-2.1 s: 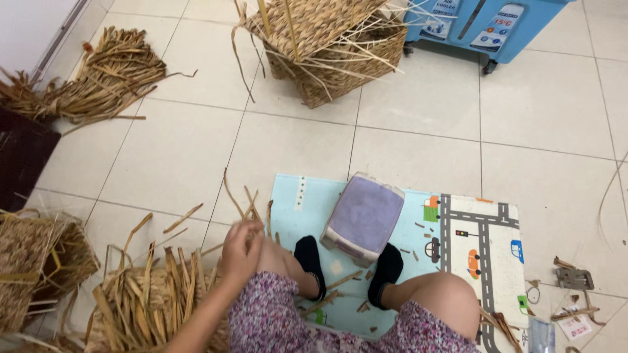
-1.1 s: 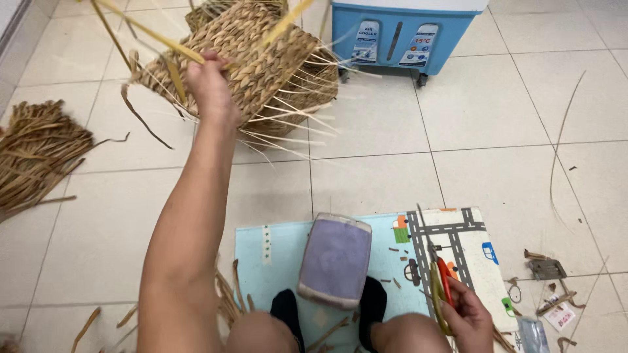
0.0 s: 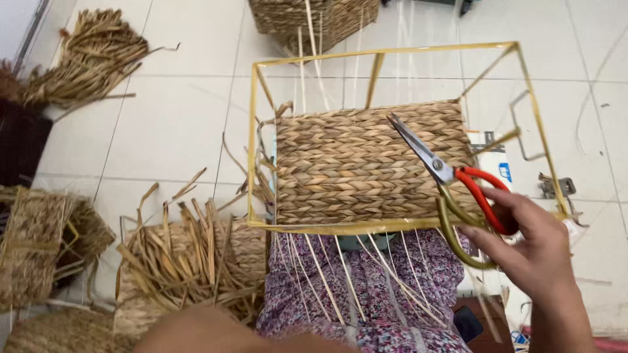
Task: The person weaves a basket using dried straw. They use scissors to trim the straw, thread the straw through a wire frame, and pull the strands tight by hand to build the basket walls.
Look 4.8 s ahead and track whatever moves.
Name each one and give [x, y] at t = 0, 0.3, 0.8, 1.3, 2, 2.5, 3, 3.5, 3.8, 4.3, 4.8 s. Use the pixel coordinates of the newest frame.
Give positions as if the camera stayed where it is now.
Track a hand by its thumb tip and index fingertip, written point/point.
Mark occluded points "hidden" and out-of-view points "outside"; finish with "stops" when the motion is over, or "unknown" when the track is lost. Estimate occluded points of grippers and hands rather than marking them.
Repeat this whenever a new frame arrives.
wire basket frame with woven base: [371, 165] [368, 172] [365, 165] [381, 167] [371, 179] [375, 191] [371, 188] stops
scissors with red and olive handles: [446, 176] [448, 214] [479, 244] [472, 245] [358, 182] [353, 183] [350, 185] [318, 201] [311, 201] [333, 206] [313, 206]
left hand: [297, 308]/[309, 265] [324, 327]/[345, 303] [339, 303]/[359, 306] [260, 211]/[260, 200] [240, 188]/[244, 178] [305, 155]/[307, 154] [280, 160]/[280, 158] [278, 183]/[278, 185] [278, 182]/[278, 184] [280, 202]/[282, 190] [282, 191]/[282, 190]
right hand: [467, 231]/[486, 192] [481, 273]/[493, 228] [509, 296]/[524, 253] [502, 294]/[504, 261] [375, 225]/[386, 182] [377, 218]/[381, 184] [375, 217]/[378, 191] [349, 228]/[343, 194] [345, 222]/[337, 197] [366, 236]/[359, 198] [348, 234]/[339, 198]

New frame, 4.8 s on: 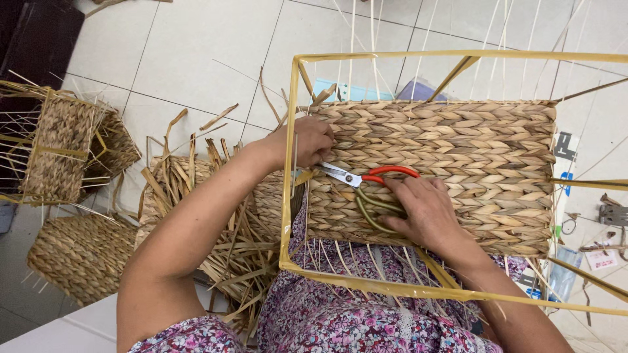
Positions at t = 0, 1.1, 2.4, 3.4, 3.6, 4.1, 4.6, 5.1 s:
wire basket frame with woven base: [430, 176] [429, 175] [423, 172] [417, 169] [421, 169] [421, 171] [434, 174] [439, 174]
scissors with red and olive handles: [355, 180] [385, 207] [387, 193] [495, 270] [496, 265] [501, 264] [516, 258] [513, 251]
left hand: [322, 155]/[322, 153] [324, 193]/[331, 187] [303, 202]/[308, 200] [448, 210]/[452, 208] [456, 209]/[455, 207] [455, 182]/[459, 179] [477, 198]/[485, 194] [484, 198]/[489, 197]
right hand: [385, 220]/[387, 180] [425, 246]/[419, 198] [418, 240]/[423, 202] [497, 327]/[536, 299] [499, 325]/[537, 293] [520, 320]/[539, 298] [512, 317]/[555, 292] [519, 306]/[551, 284]

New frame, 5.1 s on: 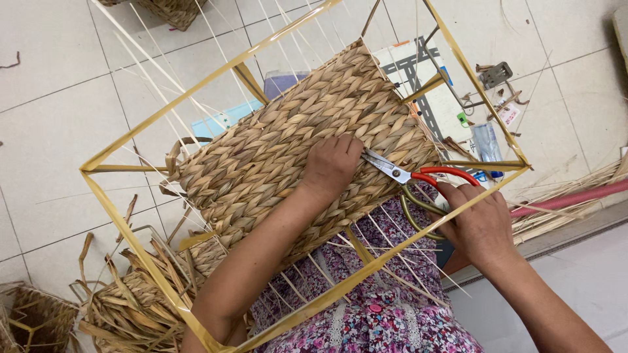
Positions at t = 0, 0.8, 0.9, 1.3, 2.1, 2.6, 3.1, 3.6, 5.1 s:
wire basket frame with woven base: [304, 155] [293, 161] [294, 161] [290, 158] [284, 163] [260, 164] [268, 163] [261, 138] [286, 144]
scissors with red and olive handles: [403, 176] [388, 142] [380, 133] [369, 110] [403, 194] [445, 181] hidden hidden hidden
left hand: [352, 150]/[354, 148] [324, 146]/[324, 137] [318, 147]/[320, 138] [319, 153]/[318, 148] [270, 181]/[275, 171] [170, 263]/[180, 255] [190, 304]/[191, 289] [169, 260]/[171, 254] [160, 175]/[162, 164]
right hand: [434, 217]/[442, 186] [395, 188]/[414, 160] [383, 177]/[408, 154] [366, 157]/[397, 137] [444, 222]/[435, 197] [434, 177]/[439, 172] [404, 166]/[405, 165] [402, 103]/[396, 103] [408, 79]/[397, 66]

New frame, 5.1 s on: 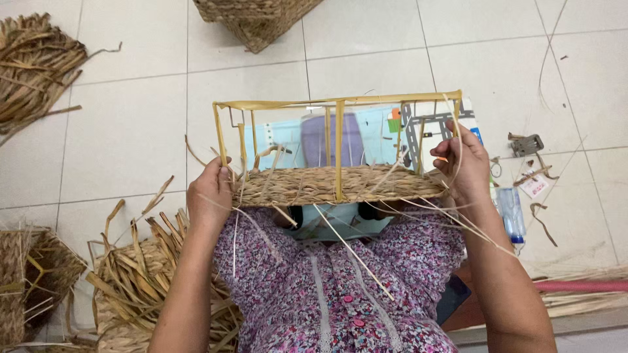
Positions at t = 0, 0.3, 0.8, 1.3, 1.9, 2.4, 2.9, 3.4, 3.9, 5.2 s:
wire basket frame with woven base: [337, 167] [332, 167] [327, 164] [318, 167] [344, 165] [327, 161] [334, 160] [334, 160] [334, 160] [310, 170]
long dried straw strand: hidden hidden hidden hidden hidden [163, 268] [180, 251] [287, 242] hidden [418, 204]
left hand: [224, 167]/[227, 159] [225, 167]/[229, 161] [226, 153]/[229, 149] [274, 250]/[281, 243] [329, 187]/[330, 163] [165, 280]/[169, 274] [184, 255]/[188, 252] [234, 275]/[235, 285] [217, 274]/[200, 262] [409, 205]/[410, 202]
right hand: [457, 137]/[449, 123] [440, 142]/[436, 126] [428, 135]/[437, 113] [478, 194]/[467, 199] [347, 189]/[360, 152] [371, 181]/[369, 157] [365, 204]/[362, 205] [338, 199]/[339, 200] [531, 213]/[531, 211] [424, 217]/[416, 213]

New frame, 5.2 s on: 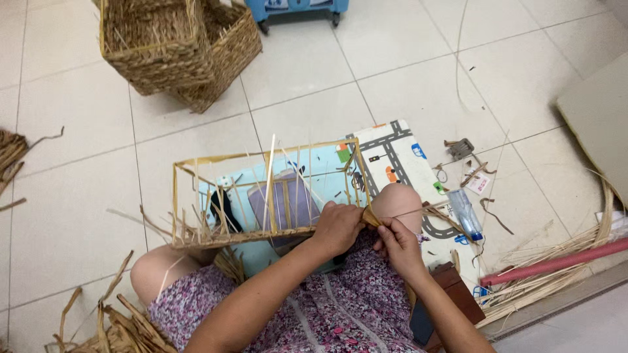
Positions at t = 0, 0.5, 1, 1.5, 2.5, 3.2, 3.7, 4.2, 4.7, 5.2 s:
long dried straw strand: [372, 217] [379, 203] [373, 201] [372, 207] [364, 219] [361, 222] [366, 211] [312, 240] [275, 211] [284, 252]
left hand: [364, 220]/[364, 217] [367, 208]/[369, 205] [365, 202]/[365, 188] [367, 205]/[361, 204] [339, 240]/[334, 243] [335, 235]/[334, 237] [325, 229]/[324, 223] [260, 247]/[285, 250] [335, 243]/[327, 218] [365, 197]/[360, 193]
right hand: [380, 228]/[373, 225] [388, 216]/[387, 203] [383, 205]/[380, 203] [380, 211]/[377, 211] [377, 209]/[376, 207] [379, 215]/[375, 212] [404, 235]/[385, 223] [371, 213]/[367, 199] [365, 212]/[366, 206] [370, 220]/[369, 213]

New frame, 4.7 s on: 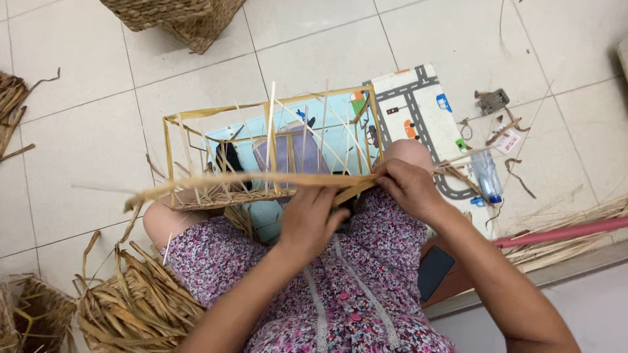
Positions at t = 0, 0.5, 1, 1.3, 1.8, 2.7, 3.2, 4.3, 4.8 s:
long dried straw strand: [280, 179] [288, 222] [260, 203] [260, 233] [251, 218] [300, 271] [308, 253] [349, 206] [350, 209]
left hand: [342, 216]/[335, 189] [378, 167]/[373, 162] [335, 190]/[339, 173] [358, 216]/[344, 184] [337, 192]/[332, 186] [361, 185]/[362, 178] [332, 187]/[336, 165] [347, 204]/[345, 188] [341, 198]/[335, 190]
right hand: [377, 182]/[378, 175] [382, 191]/[382, 183] [372, 186]/[362, 176] [367, 171]/[363, 165] [353, 193]/[355, 178] [369, 207]/[365, 202] [352, 182]/[352, 179] [357, 193]/[357, 189] [357, 180]/[358, 176]

